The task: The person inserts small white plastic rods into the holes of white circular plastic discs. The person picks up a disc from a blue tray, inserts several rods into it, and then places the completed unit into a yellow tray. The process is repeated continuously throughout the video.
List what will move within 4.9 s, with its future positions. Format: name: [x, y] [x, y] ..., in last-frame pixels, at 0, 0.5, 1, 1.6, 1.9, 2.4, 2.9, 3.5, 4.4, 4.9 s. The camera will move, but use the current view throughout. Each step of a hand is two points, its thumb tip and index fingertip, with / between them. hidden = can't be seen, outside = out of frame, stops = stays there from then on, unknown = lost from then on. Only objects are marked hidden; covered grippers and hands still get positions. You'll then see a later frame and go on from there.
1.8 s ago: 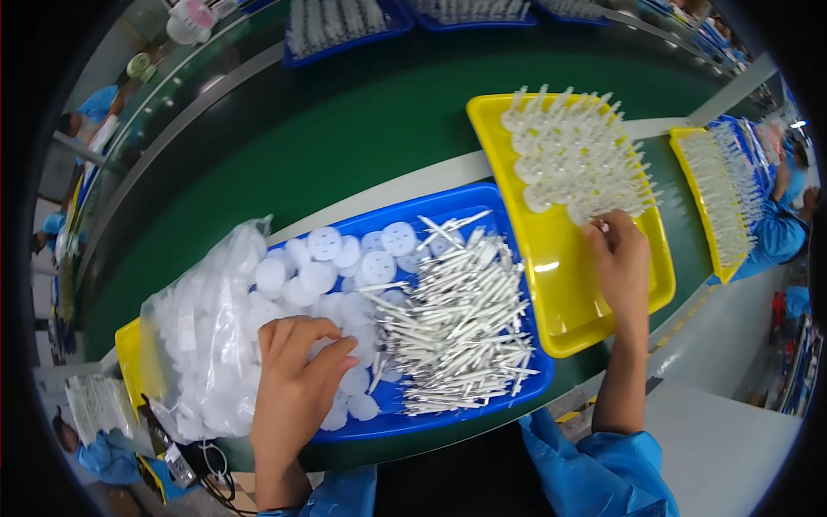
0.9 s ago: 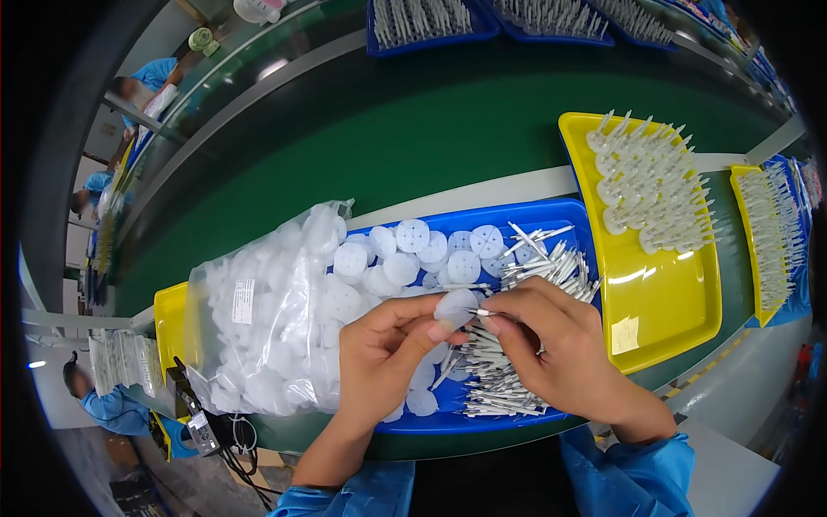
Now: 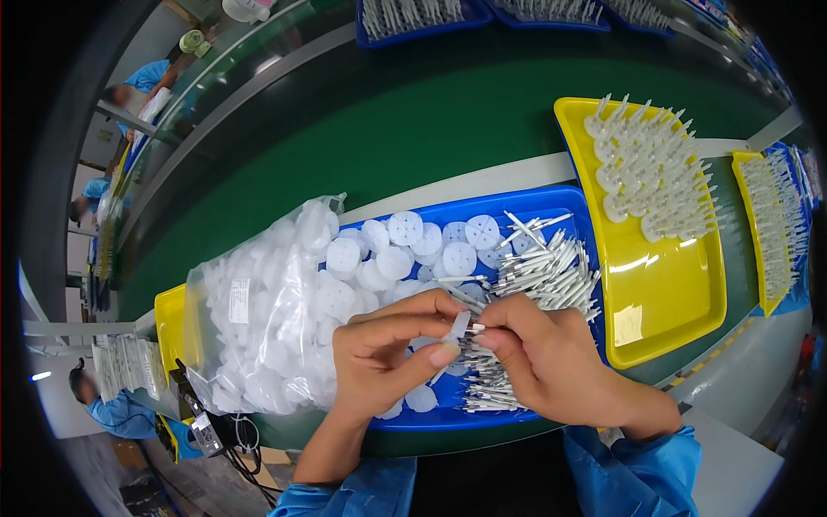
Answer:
white plastic disc: [457, 327] [451, 328] [449, 323] [424, 309] [438, 307] [437, 312] [440, 310] [452, 318] stops
small white rod: [477, 328] hidden hidden [448, 324] [469, 312] [461, 326] hidden hidden hidden hidden
small white rod: hidden hidden hidden [521, 222] [543, 242] [474, 311] [474, 321] [473, 319] hidden hidden
left hand: [451, 357]/[454, 329] [465, 359]/[450, 309] [467, 358]/[456, 323] [408, 318]/[415, 276] [418, 322]/[436, 275] [422, 334]/[427, 310] [443, 344]/[432, 311] [447, 349]/[447, 318] [460, 351]/[448, 306] [459, 347]/[457, 316]
right hand: [485, 335]/[492, 328] [484, 334]/[481, 318] [483, 335]/[480, 319] [543, 225]/[539, 207] [520, 283]/[529, 268] [484, 321]/[484, 303] [482, 338]/[493, 328] [479, 330]/[488, 320] [477, 327]/[478, 311] [484, 330]/[477, 316]

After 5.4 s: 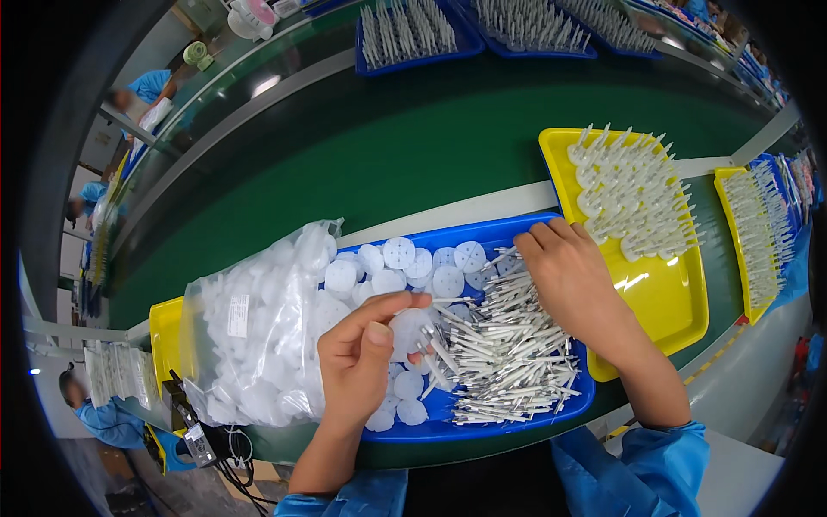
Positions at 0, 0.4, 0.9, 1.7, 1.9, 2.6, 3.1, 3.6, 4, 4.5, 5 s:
white plastic disc: [410, 331] [419, 327] [425, 321] [447, 330] [448, 335] [443, 338] [428, 328] [436, 323] [442, 324] [451, 336] [446, 338]
small white rod: hidden [510, 240] [468, 326] [462, 336] [465, 337] [452, 344] [443, 348] hidden hidden hidden hidden
small white rod: hidden hidden [508, 248] [508, 248] [508, 248] [508, 248] [491, 283] [468, 327] [464, 333] [466, 339] [485, 347]
left hand: [387, 328]/[402, 287] [397, 327]/[416, 293] [403, 326]/[419, 312] [435, 356]/[440, 332] [436, 358]/[444, 337] [448, 360]/[456, 337] [405, 327]/[419, 294] [414, 336]/[428, 309] [435, 353]/[431, 328] [437, 361]/[444, 338] [450, 364]/[439, 326]
right hand: [543, 264]/[533, 253] [540, 269]/[528, 254] [488, 331]/[472, 314] [471, 345]/[478, 339] [473, 345]/[481, 337] [476, 348]/[474, 334] [514, 267]/[504, 256] [484, 335]/[474, 320] [476, 340]/[476, 326] [472, 347]/[483, 338] [473, 340]/[475, 327]

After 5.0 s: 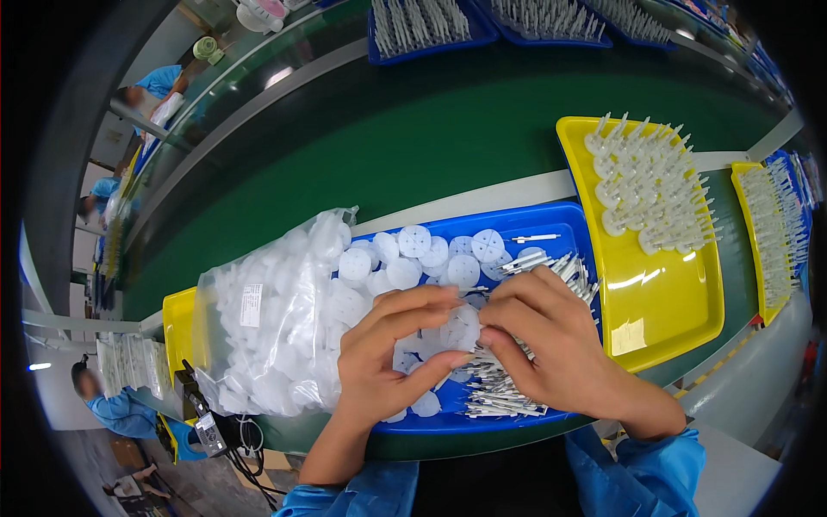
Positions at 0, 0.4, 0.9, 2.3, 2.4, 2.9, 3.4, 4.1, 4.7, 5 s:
white plastic disc: [460, 330] [458, 334] [493, 336] hidden hidden hidden [628, 246] stops
white plastic disc: hidden hidden hidden hidden hidden [434, 292] [454, 325] [507, 368] [452, 305] [454, 308]
small white rod: [500, 339] [514, 345] [532, 353] hidden hidden hidden hidden hidden hidden hidden
bunch of white rods: hidden hidden hidden hidden hidden [550, 260] [496, 281] [531, 276] [518, 308] [524, 311]
left hand: [464, 356]/[454, 317] [462, 360]/[465, 336] [466, 366]/[470, 313] [427, 348]/[425, 320] [448, 341]/[440, 315] [418, 302]/[420, 271] [435, 337]/[439, 313] [490, 375]/[498, 350] [431, 314]/[445, 300] [438, 321]/[447, 298]
right hand: [488, 332]/[490, 319] [490, 342]/[485, 327] [531, 355]/[523, 329] [492, 353]/[496, 333] [494, 337]/[501, 322] [549, 281]/[532, 263] [499, 265]/[463, 269] [489, 279]/[480, 279] [494, 329]/[491, 296] [486, 335]/[496, 313]

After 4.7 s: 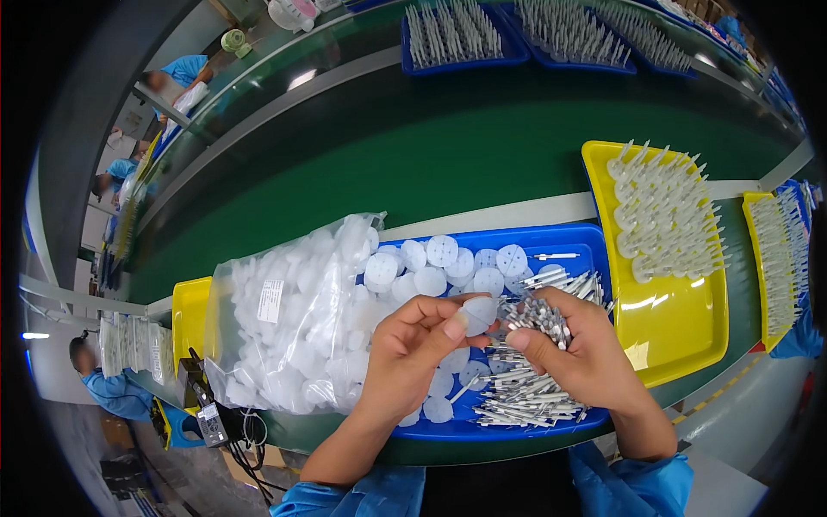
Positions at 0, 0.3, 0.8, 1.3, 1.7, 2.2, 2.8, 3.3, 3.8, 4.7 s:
white plastic disc: [477, 315] [479, 318] [480, 320] [485, 328] [485, 340] [485, 339] [484, 338] [487, 339] [474, 328] [485, 335]
bunch of white rods: [539, 322] [546, 325] [539, 326] [534, 337] [534, 346] [528, 349] [539, 352] [541, 354] [548, 333] [535, 346]
left hand: [457, 322]/[470, 310] [463, 329]/[472, 308] [472, 343]/[474, 318] [474, 354]/[478, 325] [473, 360]/[483, 336] [481, 362]/[485, 334] [490, 367]/[486, 323] [492, 367]/[495, 327] [456, 337]/[475, 306] [474, 358]/[483, 334]
right hand: [515, 341]/[514, 309] [509, 345]/[519, 325] [509, 340]/[522, 326] [504, 348]/[515, 332] [521, 357]/[517, 333] [527, 361]/[512, 327] [520, 361]/[506, 326] [523, 361]/[510, 329] [516, 343]/[518, 320] [517, 352]/[518, 329]

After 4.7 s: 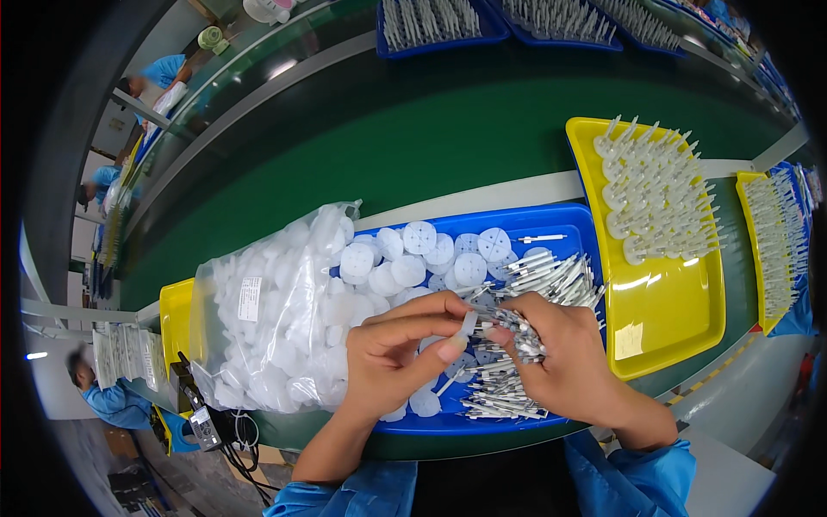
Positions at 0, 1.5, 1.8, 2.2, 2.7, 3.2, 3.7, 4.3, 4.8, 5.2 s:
white plastic disc: [467, 326] [471, 334] [443, 325] [457, 323] [465, 321] [470, 332] [462, 329] [470, 335] [451, 320] [458, 325]
bunch of white rods: [521, 336] [525, 347] [539, 327] [536, 322] [528, 325] [515, 343] [534, 334] [525, 342] [536, 329] [534, 330]
left hand: [456, 351]/[464, 325] [478, 362]/[477, 326] [435, 332]/[442, 289] [435, 330]/[454, 301] [457, 347]/[457, 320] [460, 359]/[468, 334] [469, 359]/[457, 311] [476, 360]/[476, 320] [433, 335]/[454, 292] [439, 340]/[449, 320]

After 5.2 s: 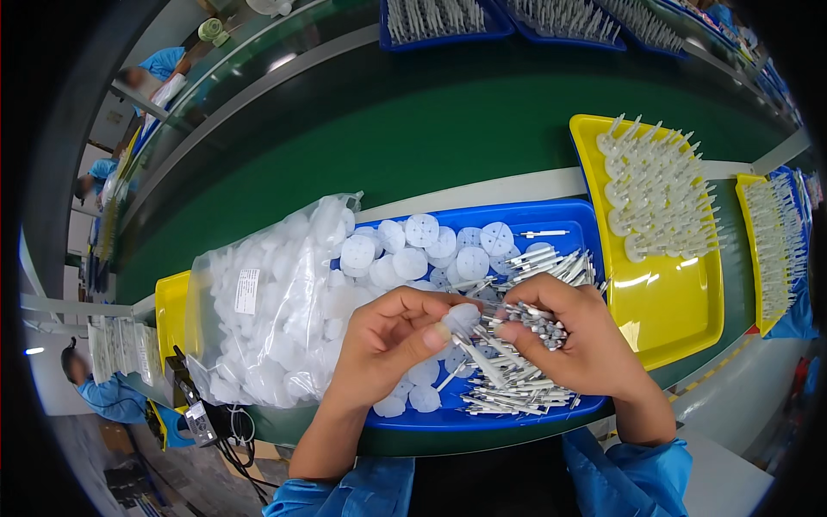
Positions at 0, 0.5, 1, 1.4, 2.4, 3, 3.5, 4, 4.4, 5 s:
white plastic disc: [461, 319] [460, 319] [469, 323] [473, 329] [472, 331] [473, 333] [474, 333] [475, 333] [476, 335] [459, 317]
bunch of white rods: [538, 324] [531, 333] [522, 330] [516, 338] [528, 347] [526, 349] [530, 350] [531, 350] [534, 353] [545, 327]
left hand: [442, 333]/[452, 314] [441, 335]/[451, 313] [456, 349]/[461, 321] [459, 355]/[468, 332] [474, 356]/[479, 322] [473, 356]/[477, 323] [476, 362]/[473, 327] [478, 358]/[473, 326] [476, 365]/[479, 344] [443, 322]/[454, 286]
right hand: [501, 336]/[508, 311] [505, 343]/[509, 317] [490, 339]/[494, 316] [499, 346]/[499, 321] [501, 352]/[498, 320] [505, 355]/[497, 321] [505, 356]/[501, 321] [506, 355]/[501, 321] [503, 356]/[501, 323] [501, 338]/[508, 307]

